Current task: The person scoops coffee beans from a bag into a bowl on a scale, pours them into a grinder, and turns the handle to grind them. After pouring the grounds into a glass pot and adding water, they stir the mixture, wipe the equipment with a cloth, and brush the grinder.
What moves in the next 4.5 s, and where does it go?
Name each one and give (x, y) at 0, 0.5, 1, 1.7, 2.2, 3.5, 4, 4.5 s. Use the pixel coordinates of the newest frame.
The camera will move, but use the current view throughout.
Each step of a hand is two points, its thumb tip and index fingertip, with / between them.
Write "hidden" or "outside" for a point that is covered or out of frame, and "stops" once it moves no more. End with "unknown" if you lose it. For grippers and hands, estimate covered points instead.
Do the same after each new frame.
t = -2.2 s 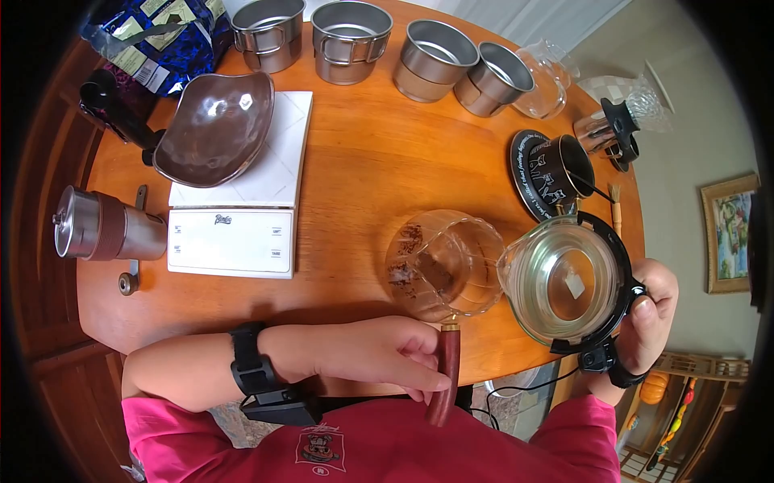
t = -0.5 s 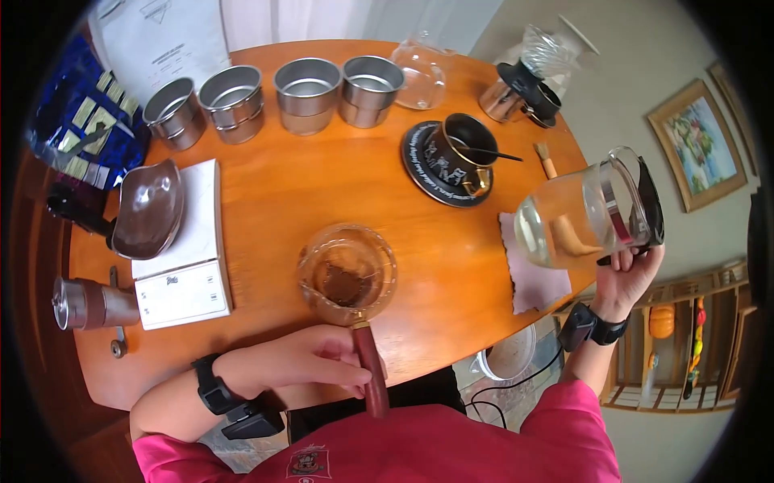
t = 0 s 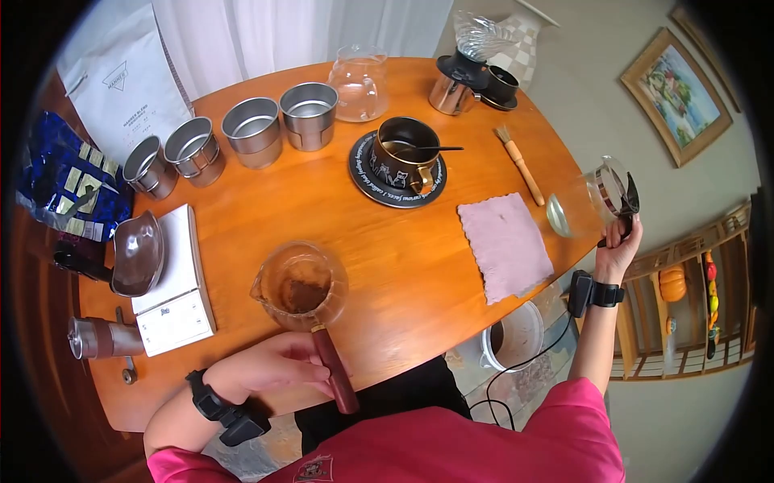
ribbed glass pot with wooden handle: (301, 287) (301, 287) (301, 287) (301, 287) (301, 277) (287, 256) (291, 248) (290, 248)
left hand: (324, 374)/(344, 369) (324, 369)/(346, 363) (329, 365)/(349, 362) (274, 390)/(270, 383) (232, 253)/(252, 253) (209, 257)/(231, 238) (230, 266)/(223, 223) (228, 268)/(224, 228)
right hand: (640, 214)/(625, 231) (631, 217)/(620, 232) (628, 213)/(619, 228) (518, 270)/(514, 255) (365, 347)/(361, 327) (352, 250)/(338, 226) (357, 247)/(342, 218) (355, 241)/(343, 219)

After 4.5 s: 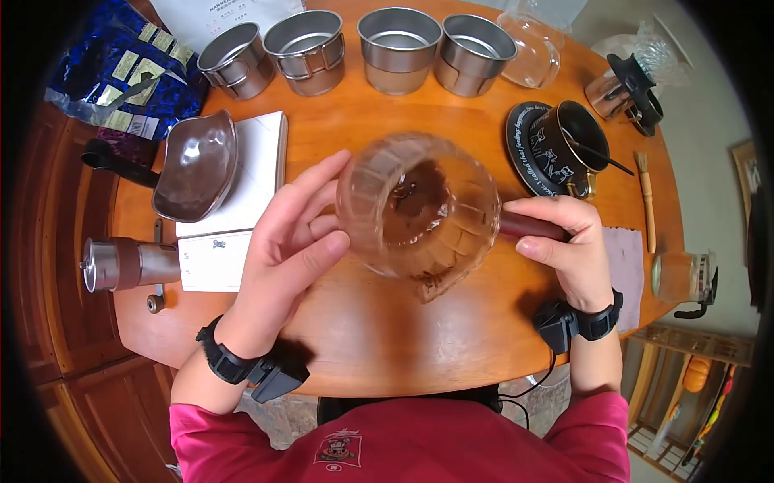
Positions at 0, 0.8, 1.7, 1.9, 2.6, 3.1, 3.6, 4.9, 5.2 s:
ribbed glass pot with wooden handle: (417, 210) (418, 203) (408, 205) (417, 185) (407, 200) (403, 203) (401, 205) (396, 216) (398, 207)
left hand: (343, 230)/(342, 162) (350, 253)/(348, 165) (338, 240)/(334, 153) (339, 238)/(342, 161) (333, 238)/(331, 155) (335, 239)/(332, 151) (326, 228)/(330, 154) (319, 212)/(337, 159) (320, 212)/(338, 162)
right hand: (517, 241)/(510, 207) (519, 253)/(514, 211) (514, 253)/(512, 208) (520, 250)/(513, 207) (513, 252)/(511, 207) (507, 256)/(504, 212) (512, 249)/(503, 212) (504, 261)/(494, 216) (508, 273)/(496, 226)

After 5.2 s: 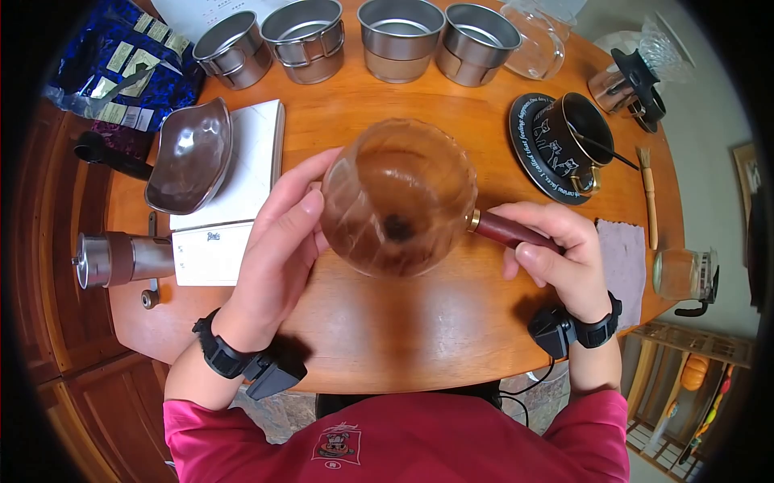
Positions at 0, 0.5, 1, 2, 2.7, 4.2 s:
ribbed glass pot with wooden handle: (399, 198) (399, 199) (401, 200) (397, 202) (421, 183) (413, 206)
left hand: (318, 202)/(337, 150) (320, 203)/(338, 150) (308, 203)/(332, 146) (308, 191)/(331, 143) (305, 190)/(338, 149) (315, 189)/(344, 158)
right hand: (513, 267)/(502, 218) (510, 260)/(497, 209) (521, 264)/(508, 215) (517, 246)/(502, 205) (536, 240)/(522, 197) (539, 249)/(526, 205)

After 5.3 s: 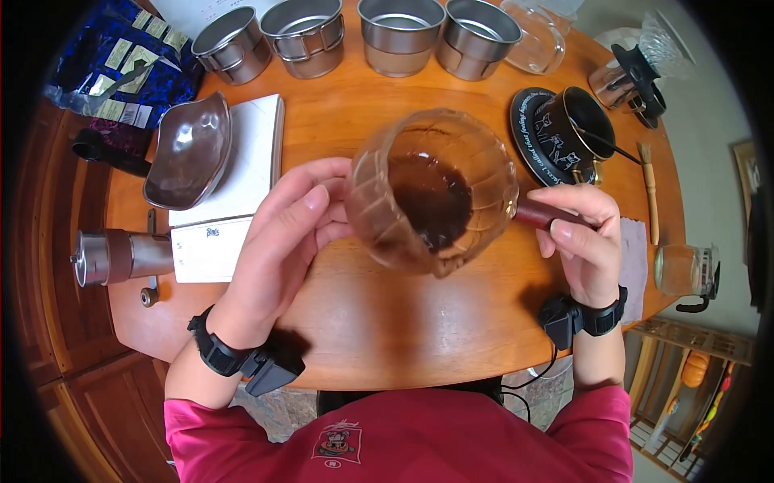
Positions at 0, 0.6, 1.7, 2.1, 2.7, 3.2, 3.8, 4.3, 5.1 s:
ribbed glass pot with wooden handle: (432, 192) (426, 187) (426, 221) (416, 208) (411, 201) (398, 192) (409, 195) (585, 86) (657, 99)
left hand: (314, 189)/(357, 168) (339, 225)/(340, 139) (375, 290)/(347, 147) (378, 282)/(354, 154) (373, 275)/(348, 153) (362, 258)/(308, 129) (378, 264)/(342, 147) (425, 242)/(435, 197) (537, 147)/(510, 96)
right hand: (553, 236)/(537, 194) (553, 235)/(539, 191) (548, 256)/(538, 210) (535, 250)/(527, 205) (518, 248)/(514, 205) (516, 269)/(516, 218) (520, 255)/(492, 232) (644, 212)/(627, 170) (661, 154)/(648, 144)

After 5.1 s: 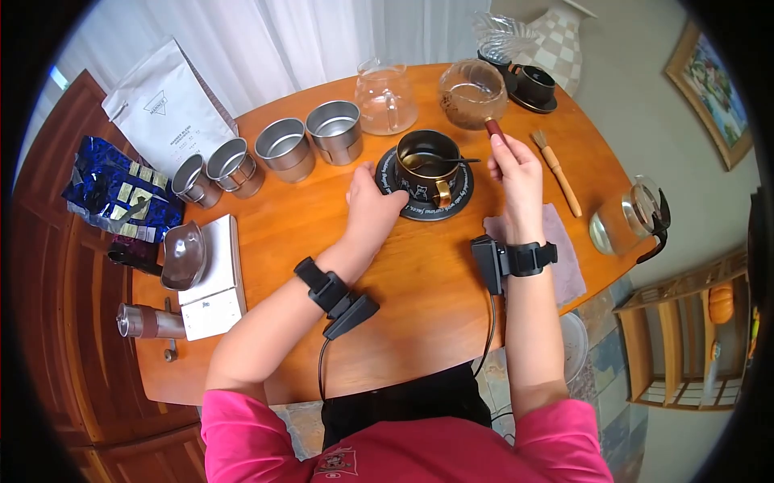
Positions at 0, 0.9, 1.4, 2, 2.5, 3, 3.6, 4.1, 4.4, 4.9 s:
ribbed glass pot with wooden handle: (472, 94) (453, 111) (430, 119) (410, 109) (332, 164) (332, 177) (325, 186) (327, 187) (328, 187) (328, 193)
black cup with saucer and spoon: (426, 171) (428, 173) (384, 221) (325, 263) (326, 262) (320, 265) stops
left hand: (399, 192)/(371, 163) (426, 213)/(378, 148) (381, 267)/(338, 194) (325, 312)/(288, 240) (323, 301)/(283, 235) (304, 312)/(299, 307) (325, 335)/(337, 304) (326, 342)/(335, 304) stops
right hand: (495, 138)/(488, 137) (474, 144)/(467, 146) (458, 155)/(451, 152) (455, 161)/(449, 149) (393, 219)/(390, 193) (390, 235)/(386, 201) (381, 244)/(376, 205) (383, 243)/(374, 206) stops

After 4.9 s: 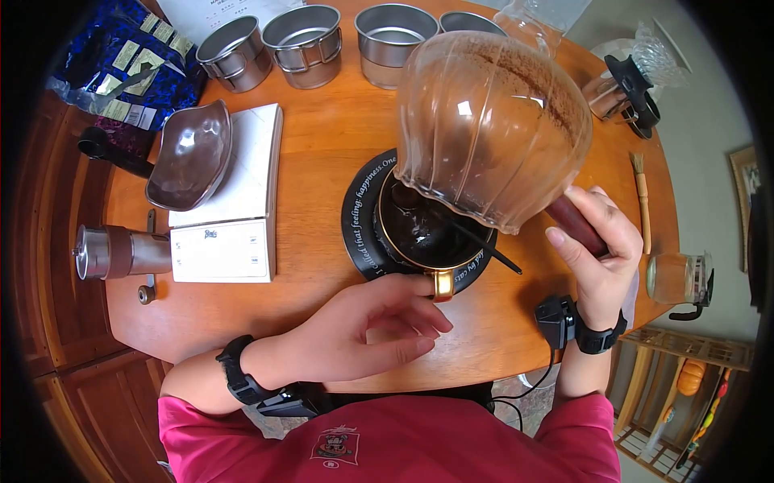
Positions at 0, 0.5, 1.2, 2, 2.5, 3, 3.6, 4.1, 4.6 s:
ribbed glass pot with wooden handle: (492, 130) (470, 176) (450, 219) (466, 185) (482, 129) (587, 136) (607, 153) (602, 148) (603, 144)
left hand: (419, 347)/(445, 291) (424, 346)/(442, 296) (426, 352)/(449, 309) (421, 347)/(444, 292) stops
right hand: (547, 235)/(560, 188) (548, 245)/(554, 204) (555, 255)/(549, 230) (543, 251)/(550, 211) (558, 245)/(559, 191) (643, 237)/(613, 212) (636, 208)/(621, 201) (636, 208)/(631, 195) (494, 286)/(504, 227)

